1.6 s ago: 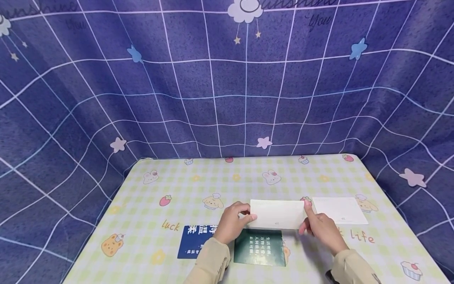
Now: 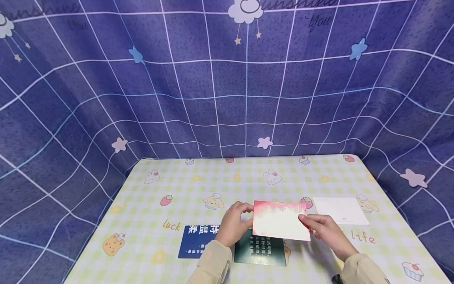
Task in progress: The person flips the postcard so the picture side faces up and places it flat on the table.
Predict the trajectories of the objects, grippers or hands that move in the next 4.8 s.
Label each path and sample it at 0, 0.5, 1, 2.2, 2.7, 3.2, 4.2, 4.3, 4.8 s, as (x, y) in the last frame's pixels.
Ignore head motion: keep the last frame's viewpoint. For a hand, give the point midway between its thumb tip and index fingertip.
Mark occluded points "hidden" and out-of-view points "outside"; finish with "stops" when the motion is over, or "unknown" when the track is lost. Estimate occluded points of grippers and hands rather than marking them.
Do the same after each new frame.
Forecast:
red postcard with large white lettering and white back: (281, 220) (281, 220) (280, 219) (268, 215) (263, 213) (260, 212) (250, 210) (249, 210) (245, 208)
left hand: (252, 215) (254, 214) (254, 217) (244, 213) (238, 211) (235, 210) (226, 208) (226, 208) (222, 208)
right hand: (296, 222) (295, 220) (293, 220) (283, 217) (277, 215) (273, 214) (265, 213) stops

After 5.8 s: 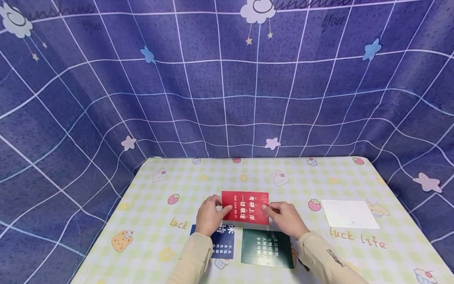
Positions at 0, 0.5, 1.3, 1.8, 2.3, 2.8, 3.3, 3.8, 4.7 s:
red postcard with large white lettering and white back: (245, 207) (240, 207) (233, 206) (229, 206) (225, 206) (222, 208) stops
left hand: (223, 207) (218, 206) (211, 205) (207, 205) (204, 205) (202, 207) (198, 205) stops
right hand: (261, 214) (256, 214) (248, 213) (242, 213) (237, 213) (234, 212) stops

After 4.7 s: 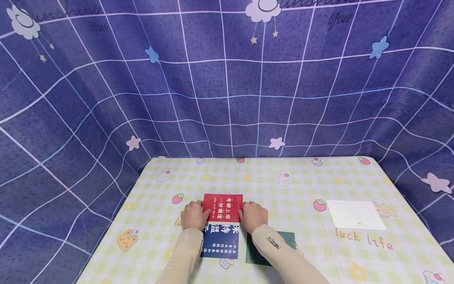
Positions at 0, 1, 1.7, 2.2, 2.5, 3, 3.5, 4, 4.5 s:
left hand: (202, 206) (207, 204) (220, 196) (232, 194) (241, 193) (254, 194) (265, 197) (280, 202) (292, 204)
right hand: (236, 212) (235, 209) (247, 203) (260, 200) (265, 199) (276, 199) (291, 201) (304, 204) (318, 205)

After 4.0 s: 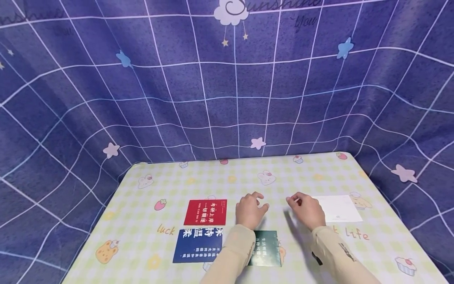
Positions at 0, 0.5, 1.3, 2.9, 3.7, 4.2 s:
left hand: (261, 201) (273, 203) (292, 207) (310, 221) (307, 217) (306, 216)
right hand: (284, 201) (298, 202) (322, 206) (348, 211) (351, 215) (349, 215)

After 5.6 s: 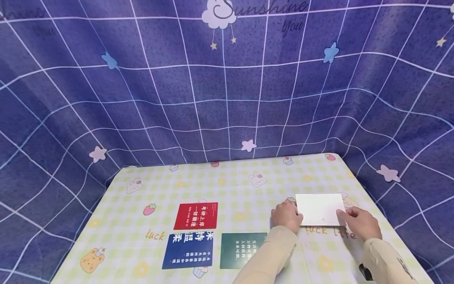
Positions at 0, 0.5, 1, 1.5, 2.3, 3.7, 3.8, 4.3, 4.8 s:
red postcard with two text lines and white back: (321, 210) (317, 208) (312, 207) (305, 206) (294, 205) (275, 204) (274, 205) (267, 206) (262, 205)
left hand: (294, 216) (291, 215) (285, 214) (279, 214) (266, 213) (248, 214) (247, 214) (239, 215) (236, 216)
right hand: (337, 211) (334, 210) (329, 209) (320, 209) (308, 208) (291, 207) (289, 207) (281, 209) (280, 204)

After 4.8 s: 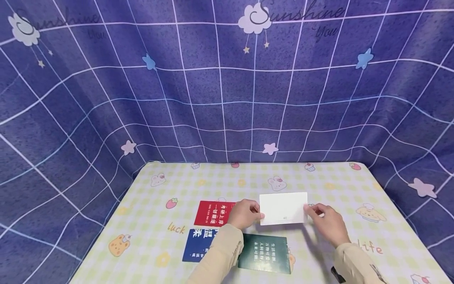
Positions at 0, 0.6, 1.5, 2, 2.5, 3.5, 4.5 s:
red postcard with two text lines and white back: (284, 208) (285, 209) (283, 211) (275, 208) (269, 210) (265, 215) (264, 218)
left hand: (257, 217) (256, 211) (257, 206) (250, 204) (245, 209) (241, 216) (239, 215)
right hand: (303, 209) (301, 213) (298, 210) (291, 210) (284, 211) (280, 218) (278, 216)

